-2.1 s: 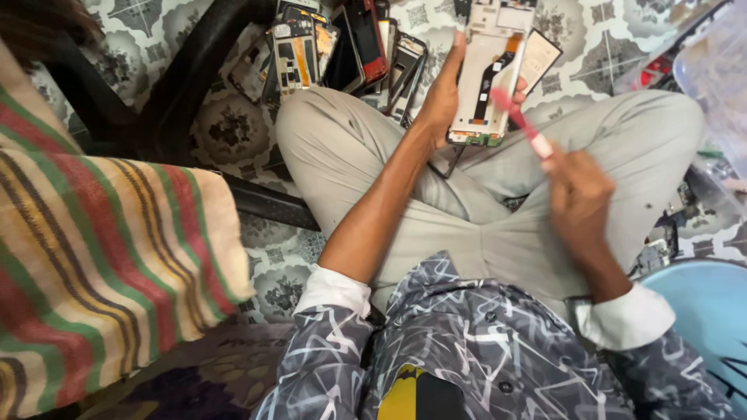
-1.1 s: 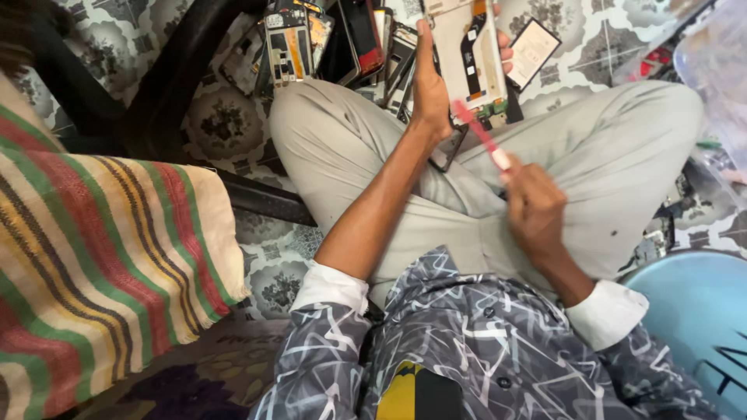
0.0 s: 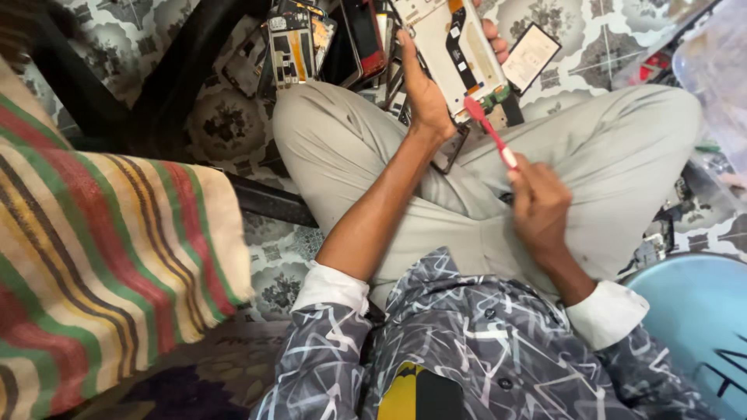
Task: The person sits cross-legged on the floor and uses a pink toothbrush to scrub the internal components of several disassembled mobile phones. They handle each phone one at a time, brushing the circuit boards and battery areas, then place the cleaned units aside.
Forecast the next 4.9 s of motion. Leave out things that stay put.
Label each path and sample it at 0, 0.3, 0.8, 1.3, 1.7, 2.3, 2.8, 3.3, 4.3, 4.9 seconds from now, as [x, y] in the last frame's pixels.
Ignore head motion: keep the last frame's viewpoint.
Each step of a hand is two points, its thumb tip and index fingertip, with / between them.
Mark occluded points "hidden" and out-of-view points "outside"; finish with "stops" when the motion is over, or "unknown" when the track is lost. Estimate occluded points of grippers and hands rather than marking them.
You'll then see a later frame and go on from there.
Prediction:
pink toothbrush: [496, 138] [519, 132] [524, 123] [515, 128] [480, 139] [488, 158] [475, 140] [459, 55] [516, 31] [527, 36]
opened phone chassis with flex cable: [446, 42] [450, 44] [443, 44] [450, 44] [456, 42] [452, 43] [441, 42] [456, 56] [493, 56] [494, 58]
left hand: [399, 37]/[477, 13] [401, 34]/[483, 16] [394, 36]/[474, 14] [400, 36]/[481, 17] [409, 34]/[489, 15] [406, 33]/[481, 16] [403, 35]/[461, 12] [418, 41]/[471, 17] [470, 51]/[513, 52] [465, 51]/[519, 53]
right hand: [518, 173]/[517, 158] [529, 170]/[529, 157] [529, 170]/[535, 140] [526, 168]/[527, 143] [505, 172]/[504, 148] [507, 191]/[507, 162] [495, 177]/[495, 145] [482, 104]/[483, 64] [523, 72]/[531, 35] [531, 83]/[532, 47]

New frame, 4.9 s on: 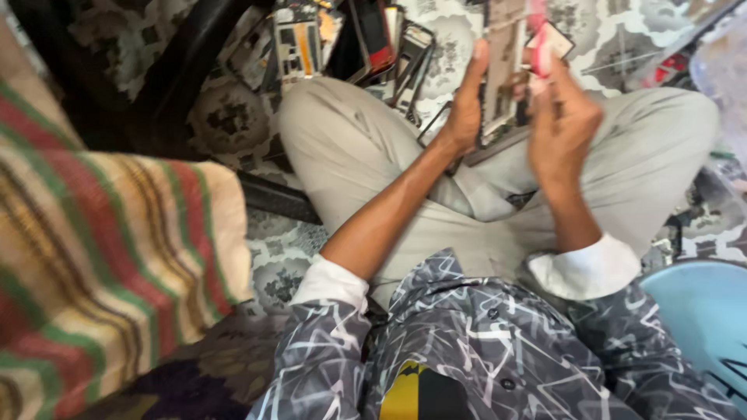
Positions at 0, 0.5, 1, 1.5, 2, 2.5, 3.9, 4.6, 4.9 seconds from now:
pink toothbrush: [539, 35] [535, 38] [520, 54] [508, 58] [515, 52] [571, 32] [571, 36] [560, 46] [535, 136]
opened phone chassis with flex cable: [503, 56] [502, 56] [502, 61] [496, 63] [506, 56] [514, 60] [513, 63] [505, 56] [487, 50]
left hand: [473, 49]/[528, 51] [475, 44]/[530, 31] [475, 43]/[541, 33] [468, 45]/[536, 43] [481, 40]/[544, 52] [477, 39]/[547, 50] [476, 41]/[544, 44] [468, 33]/[538, 37] [444, 28]/[520, 29]
right hand: [541, 83]/[544, 47] [540, 82]/[548, 51] [537, 93]/[544, 64] [528, 98]/[535, 69] [533, 98]/[538, 70] [569, 80]/[575, 49] [572, 85]/[578, 56] [561, 96]/[568, 68] [543, 173]/[548, 150]

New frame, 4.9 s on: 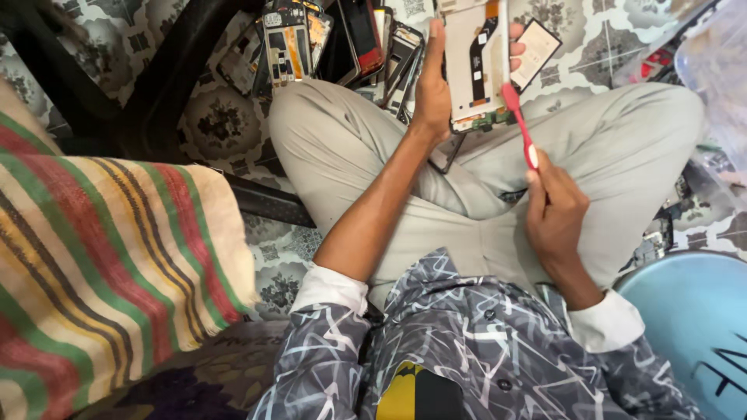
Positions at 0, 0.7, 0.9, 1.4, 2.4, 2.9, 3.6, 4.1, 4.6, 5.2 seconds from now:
pink toothbrush: [525, 132] [527, 132] [504, 137] [515, 124] [510, 133] [526, 125] [504, 137] [500, 142] [493, 143] [511, 130]
opened phone chassis with flex cable: [476, 47] [473, 45] [469, 45] [478, 47] [446, 39] [444, 39] [439, 44] [440, 41] [437, 39] [451, 43]
left hand: [432, 26]/[508, 25] [424, 25]/[502, 23] [422, 26]/[498, 18] [432, 27]/[502, 21] [391, 31]/[469, 10] [388, 31]/[466, 10] [387, 32]/[465, 10] [391, 33]/[465, 3] [387, 29]/[462, 3] [397, 28]/[480, 17]
right hand: [535, 168]/[538, 145] [536, 172]/[539, 147] [518, 177]/[521, 152] [522, 168]/[517, 161] [523, 172]/[524, 151] [531, 171]/[535, 143] [520, 175]/[521, 148] [524, 173]/[527, 148] [519, 173]/[522, 149] [523, 170]/[525, 144]

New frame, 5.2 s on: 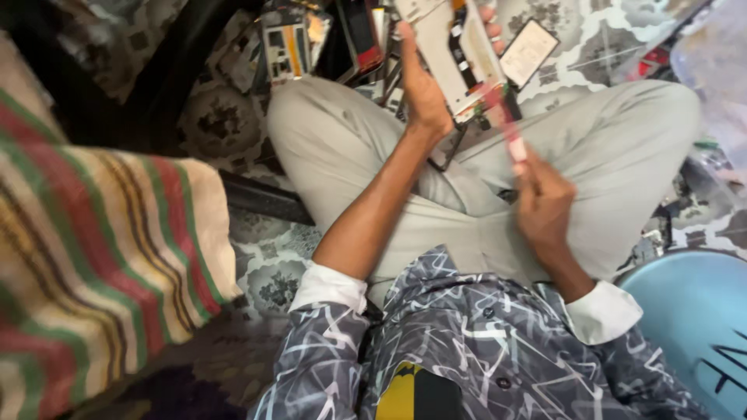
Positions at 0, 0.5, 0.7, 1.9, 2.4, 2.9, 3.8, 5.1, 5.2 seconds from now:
pink toothbrush: [510, 128] [498, 137] [482, 145] [508, 94] [519, 78] [507, 67] [477, 62] [513, 60] [514, 61]
opened phone chassis with flex cable: [451, 42] [454, 41] [447, 40] [459, 46] [481, 51] [481, 55] [488, 53] [485, 55] [478, 61]
left hand: [397, 28]/[478, 17] [405, 30]/[488, 16] [400, 31]/[480, 16] [409, 32]/[483, 23] [430, 37]/[500, 36] [435, 40]/[506, 38] [449, 43]/[509, 29] [447, 37]/[512, 38] [439, 42]/[509, 36]
right hand: [523, 169]/[524, 143] [522, 172]/[522, 151] [511, 174]/[509, 157] [513, 142]/[511, 124] [521, 122]/[525, 99] [522, 110]/[525, 84] [493, 106]/[499, 69] [520, 100]/[529, 61] [529, 98]/[541, 60]

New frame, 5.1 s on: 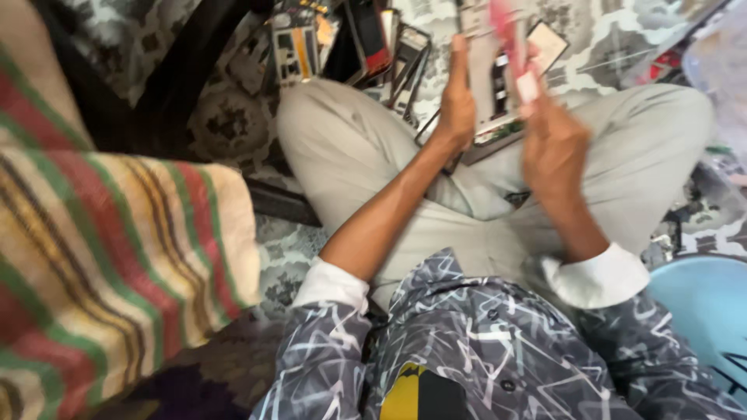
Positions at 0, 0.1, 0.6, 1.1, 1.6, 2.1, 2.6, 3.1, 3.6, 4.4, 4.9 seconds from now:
pink toothbrush: [519, 63] [520, 64] [543, 49] [537, 80] [524, 136] [485, 151] [502, 114] [508, 104] [511, 105] [619, 27] [558, 24]
opened phone chassis with flex cable: [490, 58] [484, 64] [497, 62] [495, 58] [467, 50] [454, 49] [474, 51] [469, 60] [481, 55] [464, 50] [466, 49]
white phone battery with black edge: [545, 49] [545, 49] [545, 49] [545, 49] [545, 49] [545, 49] [545, 49] [545, 49] [545, 49] [545, 49] [530, 43]
left hand: [452, 40]/[518, 41] [445, 45]/[515, 39] [459, 41]/[525, 40] [453, 36]/[523, 44] [418, 30]/[498, 20] [405, 35]/[484, 16] [426, 31]/[504, 20] [427, 36]/[506, 32] [436, 33]/[511, 28] [448, 23]/[488, 14] [474, 43]/[491, 18]
right hand: [526, 104]/[535, 64] [535, 101]/[547, 64] [549, 97]/[562, 57] [542, 123]/[555, 85] [537, 176]/[545, 142] [514, 179]/[512, 166] [520, 150]/[525, 118] [526, 133]/[534, 105] [539, 137]/[540, 109] [588, 48]/[605, 48] [516, 70]/[561, 54]

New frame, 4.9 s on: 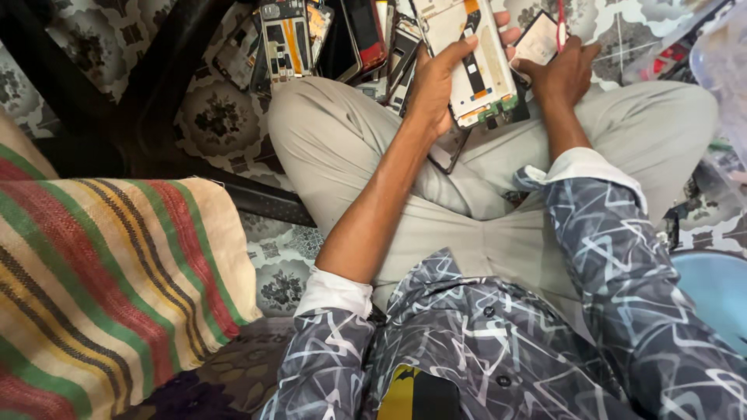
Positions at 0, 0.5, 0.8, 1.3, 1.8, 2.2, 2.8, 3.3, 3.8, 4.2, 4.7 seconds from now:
pink toothbrush: [561, 16] [576, 10] [653, 3] [624, 11] [569, 18] [559, 18] [564, 13] [561, 16] [574, 19] [576, 20] [589, 31]
opened phone chassis with flex cable: [467, 47] [466, 49] [468, 50] [491, 60] [501, 71] [505, 74] [505, 80] [506, 82] [517, 66] [520, 60] [434, 16]
white phone battery with black edge: [536, 45] [534, 53] [568, 33] [535, 78] [469, 111] [491, 109] [511, 112] [514, 110] [521, 92] [532, 85] [451, 32]
left hand: [475, 41]/[493, 14] [468, 39]/[493, 17] [468, 42]/[495, 20] [491, 51]/[509, 51] [475, 33]/[534, 49] [472, 34]/[534, 55] [513, 80]/[521, 61] [517, 95]/[517, 71] [505, 77]/[510, 49] [505, 66]/[504, 33] [431, 20]/outside
right hand: [517, 64]/[564, 48] [533, 56]/[574, 41] [609, 33]/[622, 20] [578, 48]/[584, 35] [532, 55]/[536, 44] [524, 72]/[534, 51] [526, 73]/[534, 58] [528, 73]/[533, 68] [534, 74]/[548, 67] [528, 66]/[545, 65] [545, 66]/[556, 64]

